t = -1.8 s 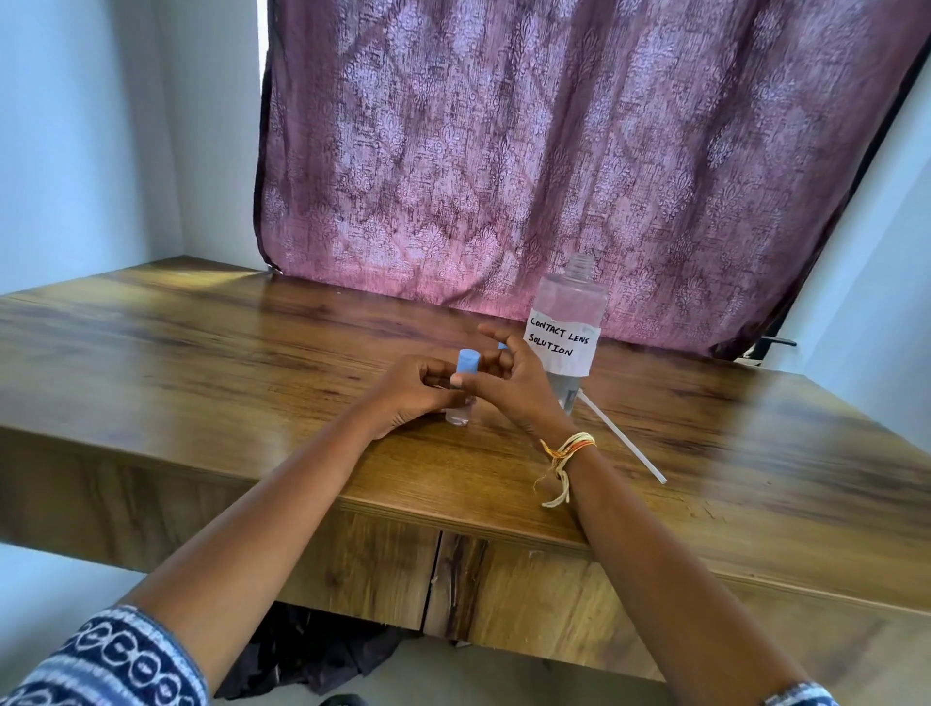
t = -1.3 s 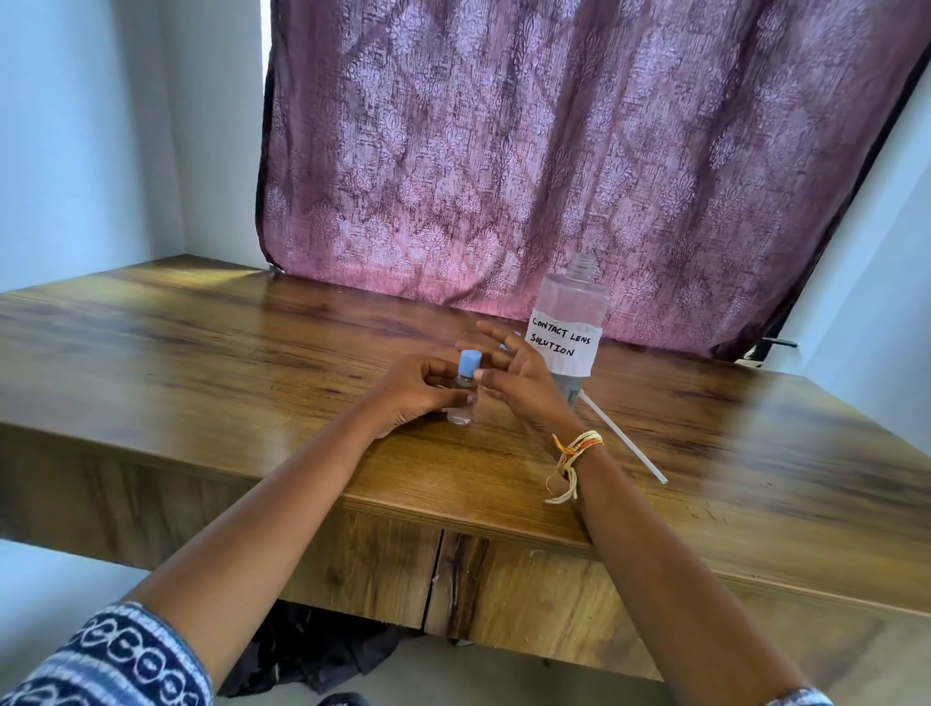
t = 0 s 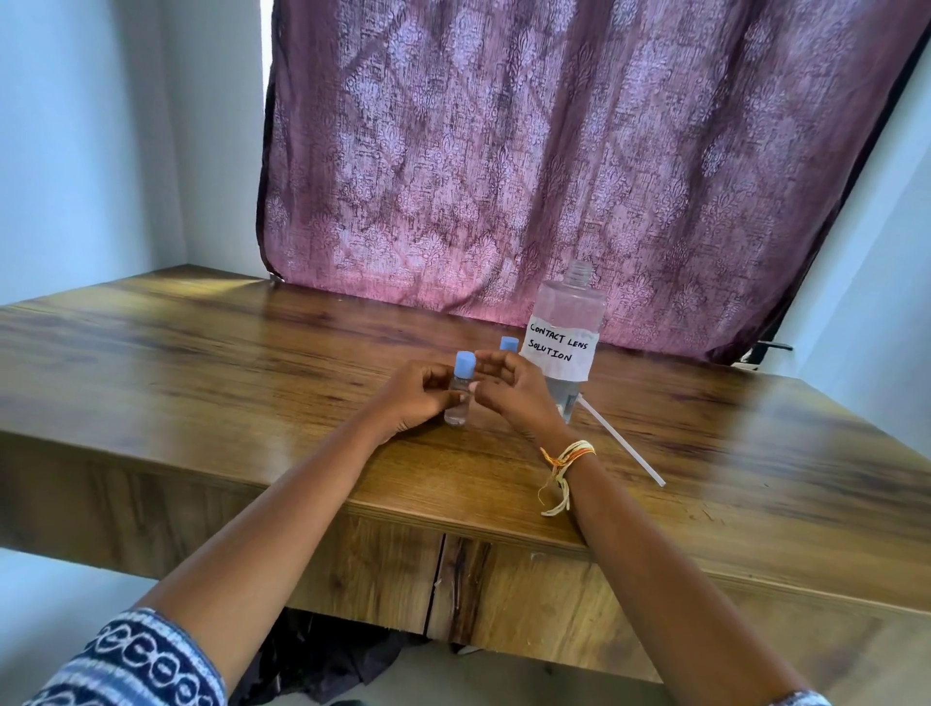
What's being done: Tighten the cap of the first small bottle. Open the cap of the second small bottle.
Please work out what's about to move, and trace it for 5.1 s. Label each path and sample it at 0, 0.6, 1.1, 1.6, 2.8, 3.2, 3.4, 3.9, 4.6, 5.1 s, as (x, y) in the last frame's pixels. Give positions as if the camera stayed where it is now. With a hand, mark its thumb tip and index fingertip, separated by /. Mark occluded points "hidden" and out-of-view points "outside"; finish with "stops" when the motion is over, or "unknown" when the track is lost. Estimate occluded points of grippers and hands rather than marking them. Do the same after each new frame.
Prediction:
small clear bottle: (458, 402) (445, 382) stops
small blue cap: (464, 364) (451, 349) stops
small clear bottle: hidden (504, 372) (504, 372) (504, 376) (521, 417) (520, 419) (521, 415) (521, 417) (520, 417) (512, 405)
small blue cap: (509, 345) (509, 345) (509, 345) (510, 348) (532, 377) (531, 378) (530, 376) (528, 377) (530, 377) (547, 364)
left hand: (466, 399)/(470, 381) (438, 391)/(439, 363) (445, 372)/(446, 367) (512, 390)/(502, 363) (530, 420)/(529, 411) (528, 415)/(530, 413) (527, 416)/(527, 416) (529, 421)/(530, 416) (529, 424)/(527, 416) (520, 418)/(521, 407)
right hand: (472, 388)/(476, 362) (440, 396)/(453, 388) (499, 403)/(501, 404) (537, 388)/(555, 404) (521, 383)/(527, 377) (515, 386)/(526, 366) (523, 385)/(528, 365) (525, 384)/(525, 363) (520, 386)/(525, 364) (542, 370)/(557, 363)

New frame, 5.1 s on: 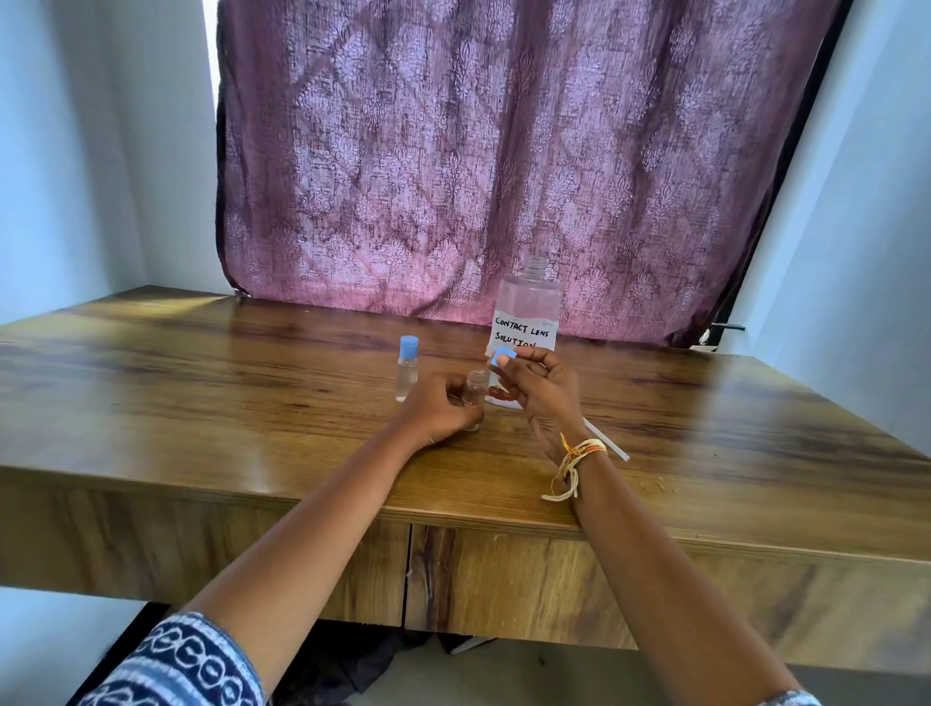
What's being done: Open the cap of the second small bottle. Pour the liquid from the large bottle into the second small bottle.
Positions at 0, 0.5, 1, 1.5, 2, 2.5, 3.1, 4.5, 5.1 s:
small clear bottle: (474, 399) (455, 390) (456, 389) (457, 389) (456, 383) (472, 373) (476, 361) (480, 350) (482, 351)
small blue cap: (502, 357) (492, 393) (488, 408) stops
large clear labelled solution bottle: (525, 329) (525, 329) (525, 329) (525, 329) (522, 337) (528, 337) (532, 329) (543, 323) (551, 321)
left hand: (482, 410)/(483, 400) (460, 403)/(453, 380) (462, 406)/(453, 382) (464, 402)/(458, 380) (467, 393)/(457, 379) (479, 381)/(471, 365) (486, 366)/(474, 347) (488, 363)/(478, 331) (490, 364)/(478, 333)
right hand: (498, 363)/(512, 355) (484, 404)/(488, 380) (484, 415)/(494, 387) (522, 358)/(577, 340) (499, 360)/(533, 337) (505, 362)/(524, 334) (514, 338)/(539, 294) (534, 352)/(532, 292) (546, 347)/(533, 289)

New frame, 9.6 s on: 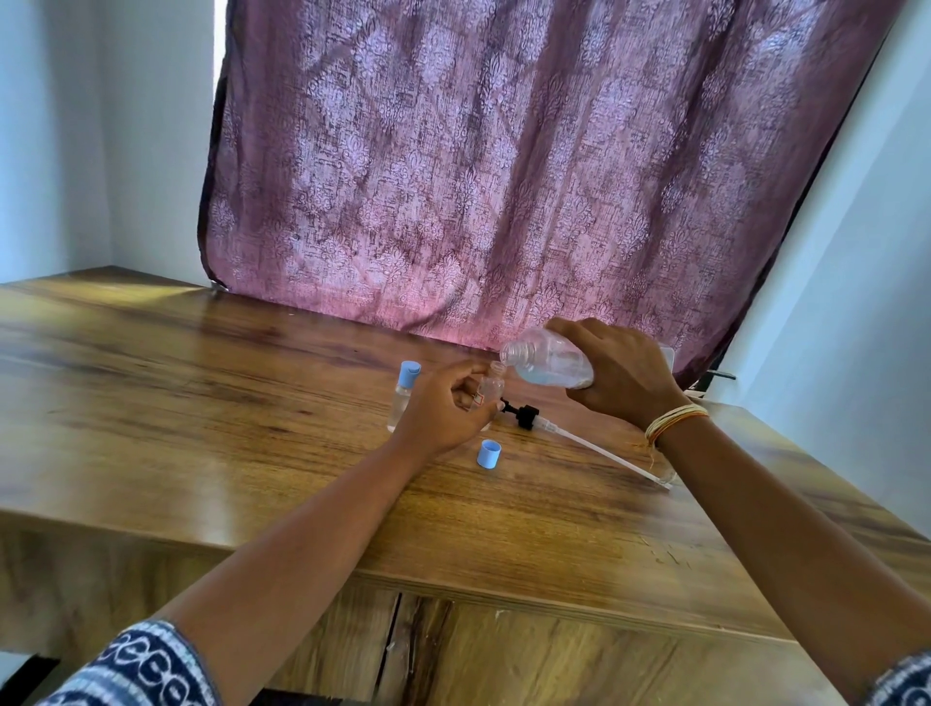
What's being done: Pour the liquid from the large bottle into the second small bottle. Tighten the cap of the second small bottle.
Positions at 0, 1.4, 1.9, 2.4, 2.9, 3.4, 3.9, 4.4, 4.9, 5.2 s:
small clear bottle: (490, 392) (487, 398) (486, 401) (482, 407) (478, 416) (477, 419) (480, 427) stops
small blue cap: (489, 454) (489, 454) (489, 454) (489, 454) (489, 454) (505, 437) (513, 394) (493, 386) stops
large clear labelled solution bottle: (577, 358) (557, 360) (551, 379) (558, 378) (573, 378) stops
left hand: (498, 404)/(487, 365) (490, 408)/(486, 374) (489, 413)/(488, 376) (483, 415)/(483, 380) (487, 425)/(484, 396) (485, 427)/(479, 400) (488, 435)/(487, 404) (487, 438)/(490, 414) (486, 435)/(491, 408) (484, 435)/(483, 421)
right hand: (563, 382)/(552, 324) (524, 357)/(566, 312) (523, 386)/(554, 343) (519, 442)/(551, 388) (531, 453)/(561, 440) (498, 443)/(494, 423) (515, 405)/(503, 383) (506, 395)/(485, 375) (504, 393)/(485, 371) (490, 398)/(487, 387)

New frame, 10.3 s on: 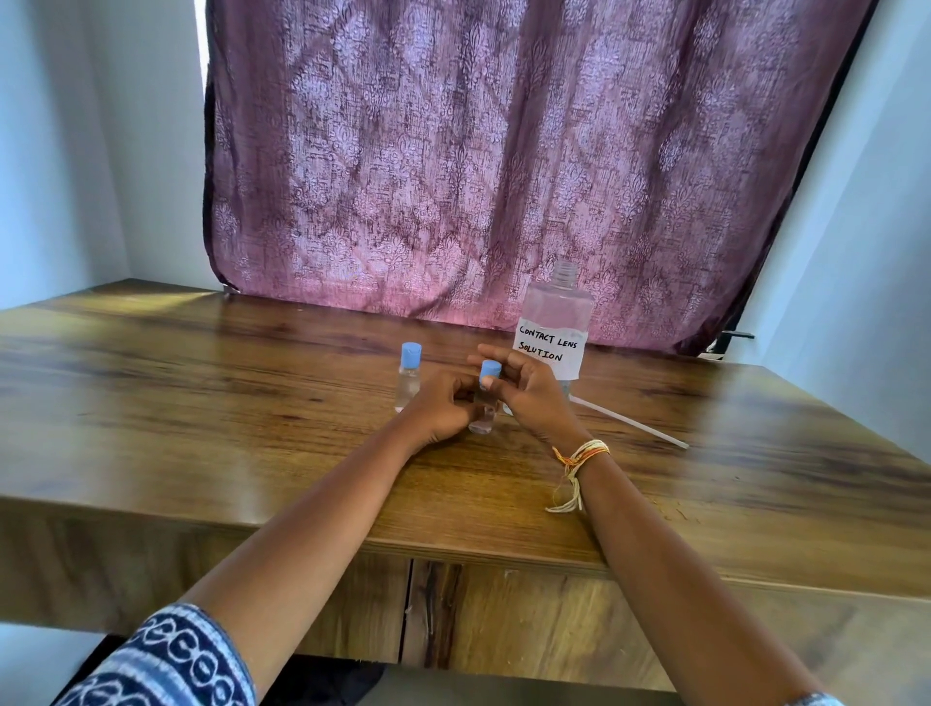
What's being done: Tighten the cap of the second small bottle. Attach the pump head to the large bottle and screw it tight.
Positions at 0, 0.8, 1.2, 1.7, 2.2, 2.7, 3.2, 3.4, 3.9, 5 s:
small clear bottle: (483, 409) (470, 402) (453, 392) (431, 385) stops
small blue cap: (490, 371) (474, 368) (457, 360) (434, 353) stops
large clear labelled solution bottle: (551, 342) (551, 342) (551, 342) (551, 342) (551, 342) (551, 342) (551, 342) (549, 347) (546, 346) (536, 359)
black pump head with white tube: (595, 408) (595, 408) (595, 408) (595, 408) (595, 408) (595, 408) (595, 408) hidden hidden (670, 230)
left hand: (489, 409)/(498, 393) (475, 405)/(471, 392) (409, 398)/(417, 396) (393, 390)/(393, 392) (389, 384)/(396, 384) (388, 408)/(394, 402) (542, 411)/(512, 383) (569, 396)/(524, 352) (548, 358)/(527, 341) (541, 378)/(522, 353)
right hand: (488, 386)/(484, 355) (475, 418)/(475, 384) (448, 404)/(455, 397) (419, 410)/(433, 385) (423, 397)/(430, 389) (444, 417)/(453, 391) (590, 415)/(572, 417) (595, 398)/(582, 402) (553, 389)/(545, 382) (676, 218)/(675, 210)

